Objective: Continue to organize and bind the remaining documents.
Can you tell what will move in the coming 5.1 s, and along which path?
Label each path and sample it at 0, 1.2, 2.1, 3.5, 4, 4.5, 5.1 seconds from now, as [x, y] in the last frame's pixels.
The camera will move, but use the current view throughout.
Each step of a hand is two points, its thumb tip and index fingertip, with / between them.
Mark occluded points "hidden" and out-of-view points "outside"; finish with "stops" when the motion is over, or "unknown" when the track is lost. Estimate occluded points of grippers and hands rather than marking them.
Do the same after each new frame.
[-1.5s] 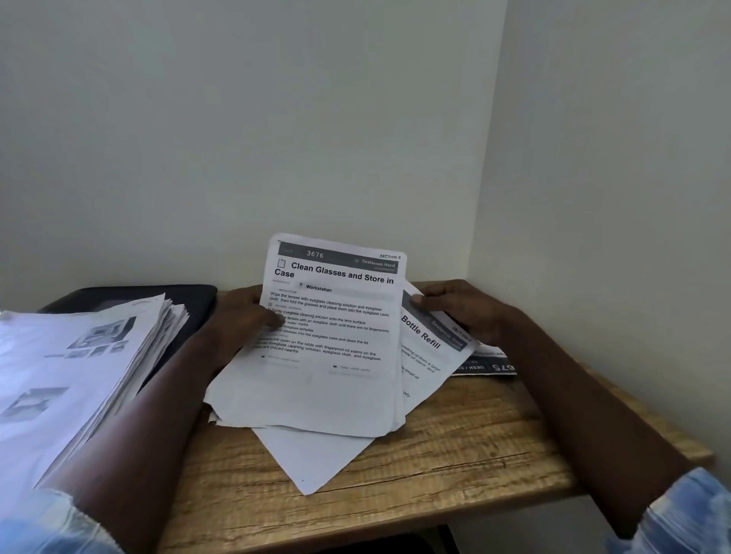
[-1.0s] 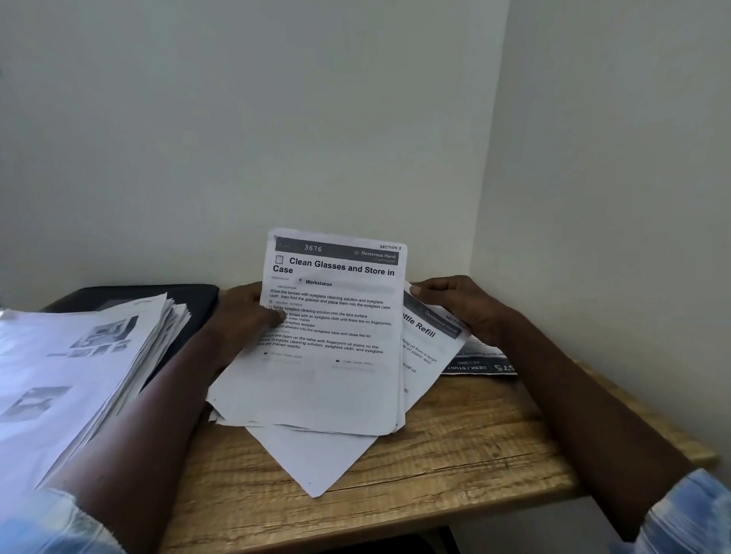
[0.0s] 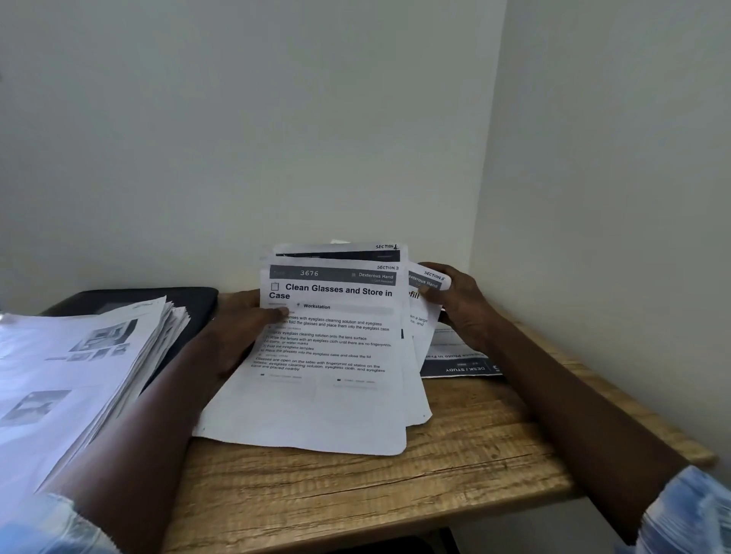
bundle of printed sheets: [323, 352] [309, 349] [296, 346] [272, 331] [285, 337] [284, 321] [285, 333]
printed sheet numbered 3675: [455, 354] [434, 338] [435, 290] [459, 400] [431, 420] stops
printed sheet numbered 922: hidden hidden hidden [385, 315] [392, 325] [419, 282] [308, 285]
left hand: [286, 316]/[295, 305] [272, 309]/[269, 295] [253, 320]/[275, 303] [211, 297]/[205, 287] [236, 303]/[234, 285] [219, 295]/[216, 278] [243, 279]/[248, 265]
right hand: [418, 293]/[416, 270] [456, 318]/[470, 311] [487, 259]/[481, 251] [448, 327]/[434, 327] [429, 327]/[446, 319] [474, 199]/[455, 192] [316, 233]/[310, 227]

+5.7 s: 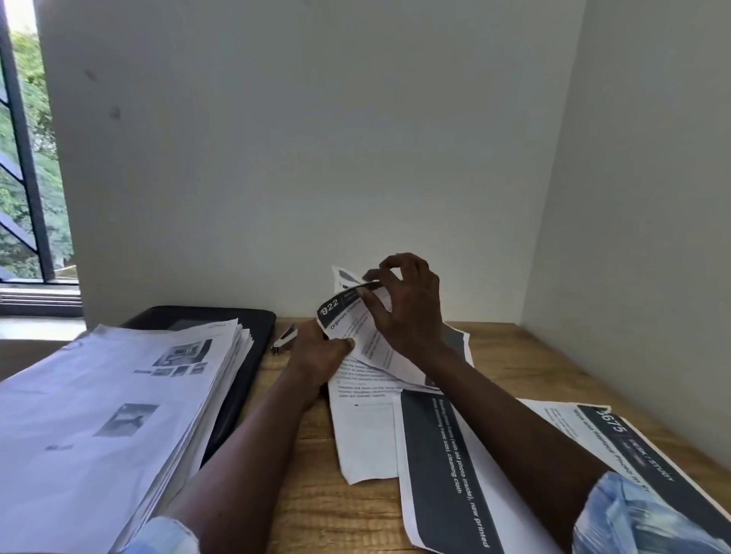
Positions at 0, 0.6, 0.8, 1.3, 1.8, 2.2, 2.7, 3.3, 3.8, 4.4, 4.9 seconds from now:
bundle of printed sheets: [363, 406] [353, 415] [353, 411] [351, 430] [361, 453] [358, 455] [353, 449] [396, 329] [415, 260] [423, 283] [403, 272]
printed sheet numbered 3675: [508, 480] [532, 503] [533, 487] [541, 463] [445, 416] [455, 406] [453, 399] hidden hidden hidden hidden
printed sheet numbered 922: [371, 340] [384, 331] [387, 324] [400, 325] [370, 324] [379, 311] [389, 294] hidden hidden hidden hidden
left hand: [347, 346]/[353, 333] [333, 351]/[342, 334] [336, 353]/[344, 334] [363, 352]/[360, 339] [374, 349]/[384, 350] [385, 362]/[393, 345] [377, 356]/[386, 347] [331, 290]/[331, 274] [355, 225]/[347, 218] [372, 245]/[356, 230] [359, 259]/[345, 246]
right hand: [364, 288]/[370, 279] [495, 420]/[544, 390] [566, 463]/[623, 436] [543, 344]/[533, 345] [410, 330]/[424, 308] [474, 301]/[511, 289] [492, 307]/[490, 330] [440, 314]/[433, 317] [482, 274]/[481, 275] [493, 266]/[495, 262] [462, 290]/[460, 289]

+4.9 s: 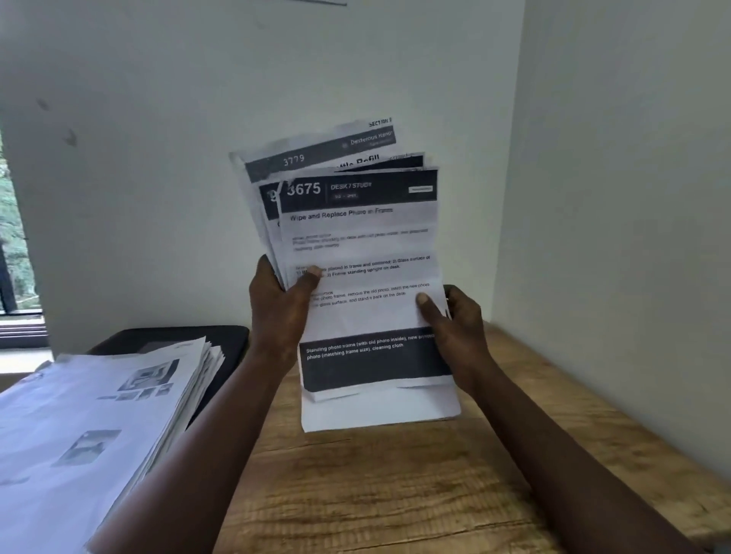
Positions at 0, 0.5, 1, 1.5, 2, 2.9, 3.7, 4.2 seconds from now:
bundle of printed sheets: [363, 280] [369, 279] [381, 272] [384, 281] [385, 287] [382, 291] [381, 310] [376, 319]
left hand: [319, 270]/[305, 258] [318, 276]/[318, 259] [336, 268]/[326, 259] [333, 276]/[329, 261] [343, 303]/[339, 286] [311, 308]/[315, 294] [304, 305]/[307, 292] [299, 311]/[299, 308]
right hand: [421, 293]/[420, 292] [422, 290]/[427, 281] [427, 278]/[437, 269] [427, 277]/[435, 266] [422, 298]/[436, 284] [451, 319]/[506, 299] [450, 305]/[459, 305] [458, 319]/[457, 315]

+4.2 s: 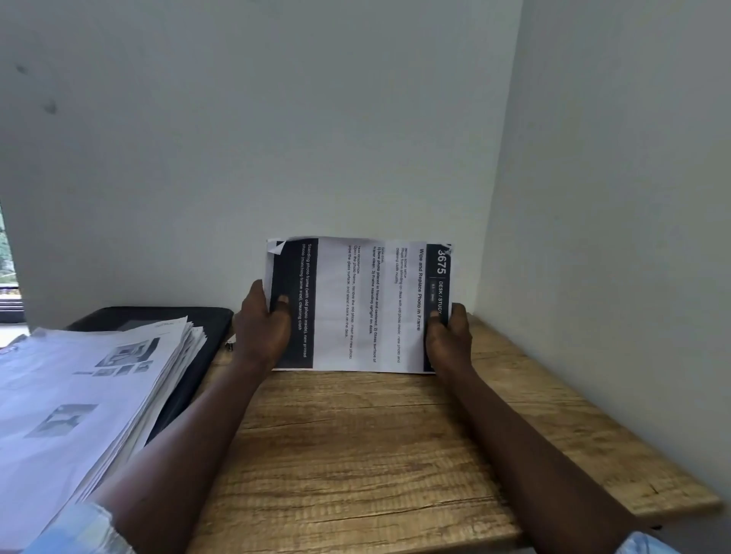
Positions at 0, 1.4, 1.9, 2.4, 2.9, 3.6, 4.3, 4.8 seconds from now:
bundle of printed sheets: [359, 305] [352, 320] [331, 392] [333, 421] [297, 394] [326, 426] [312, 425] [316, 425]
small blue and silver stapler: [240, 336] [240, 336] [240, 336] [240, 336] [240, 336] [240, 336] [281, 322] [326, 304]
left hand: [283, 294]/[283, 292] [259, 303]/[265, 308] [342, 285]/[333, 270] [343, 339]/[345, 342] [325, 352]/[328, 361] [345, 342]/[345, 349] [281, 321]/[277, 323] [316, 296]/[321, 284]
right hand: [439, 308]/[439, 304] [435, 282]/[429, 285] [402, 303]/[397, 311] [378, 333]/[378, 347] [392, 358]/[393, 359] [385, 331]/[387, 343] [376, 316]/[375, 319] [372, 312]/[372, 315]

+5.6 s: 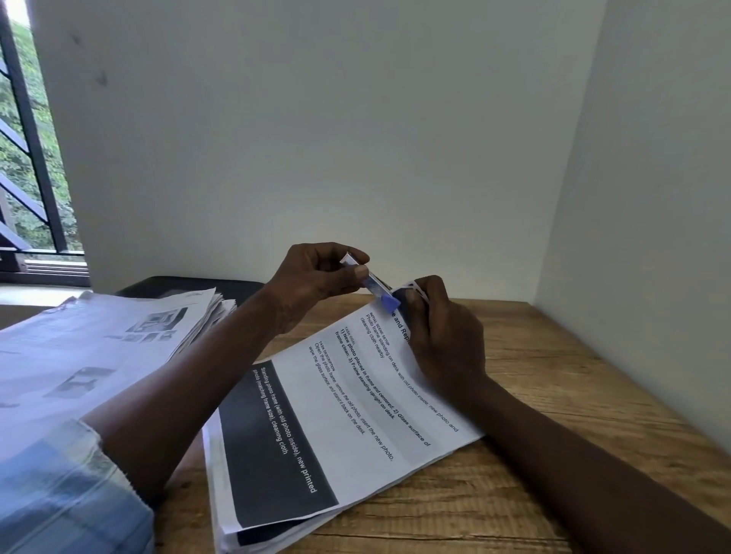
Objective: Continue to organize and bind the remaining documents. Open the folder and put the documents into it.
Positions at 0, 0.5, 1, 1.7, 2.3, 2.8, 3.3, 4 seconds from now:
bundle of printed sheets: [337, 417] [338, 430] [345, 428] [342, 425] [221, 325] [80, 377] [89, 406] hidden
thick stack of papers: [86, 366] [86, 366] [86, 366] [86, 366] [86, 366] [86, 366] [64, 453] [446, 376]
small blue and silver stapler: [372, 283] [373, 299] [347, 286] [365, 299] [359, 299] stops
left hand: [363, 271]/[364, 262] [363, 294]/[364, 284] [343, 285]/[339, 272] [380, 273]/[367, 298] [214, 254]/[210, 245] [42, 337]/[3, 356] [81, 333]/[35, 343] [373, 344]/[371, 326]
right hand: [411, 291]/[413, 294] [383, 316]/[396, 320] [401, 320]/[406, 321] [401, 314]/[403, 307] [318, 280]/[341, 250] [145, 364]/[199, 368] [175, 284]/[207, 337] [451, 314]/[480, 317]

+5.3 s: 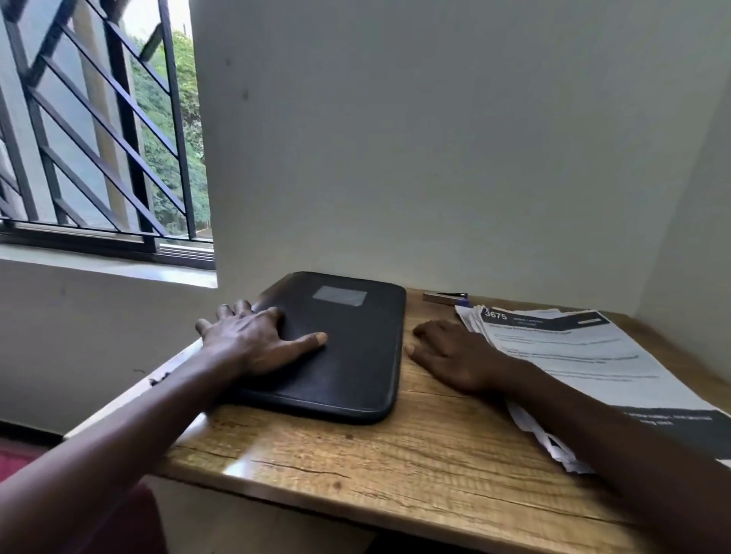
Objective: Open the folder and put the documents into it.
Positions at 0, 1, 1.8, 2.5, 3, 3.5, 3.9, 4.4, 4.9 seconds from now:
black zippered folder: [320, 343] [364, 380] [375, 375] [376, 384] [372, 387] [363, 391] [367, 393] [378, 385] [379, 375]
left hand: [326, 333]/[280, 318] [370, 300]/[351, 285] [368, 305]/[356, 281] [368, 304]/[355, 284] [371, 303]/[356, 285] [370, 301]/[353, 283] [371, 300]/[352, 283] stops
right hand: [407, 343]/[413, 332] [366, 266]/[365, 270] [336, 285]/[328, 289] [390, 290]/[384, 292] [426, 293]/[417, 296] [448, 300]/[442, 303] [450, 302]/[444, 303] [460, 333]/[466, 336] [463, 362]/[455, 358]

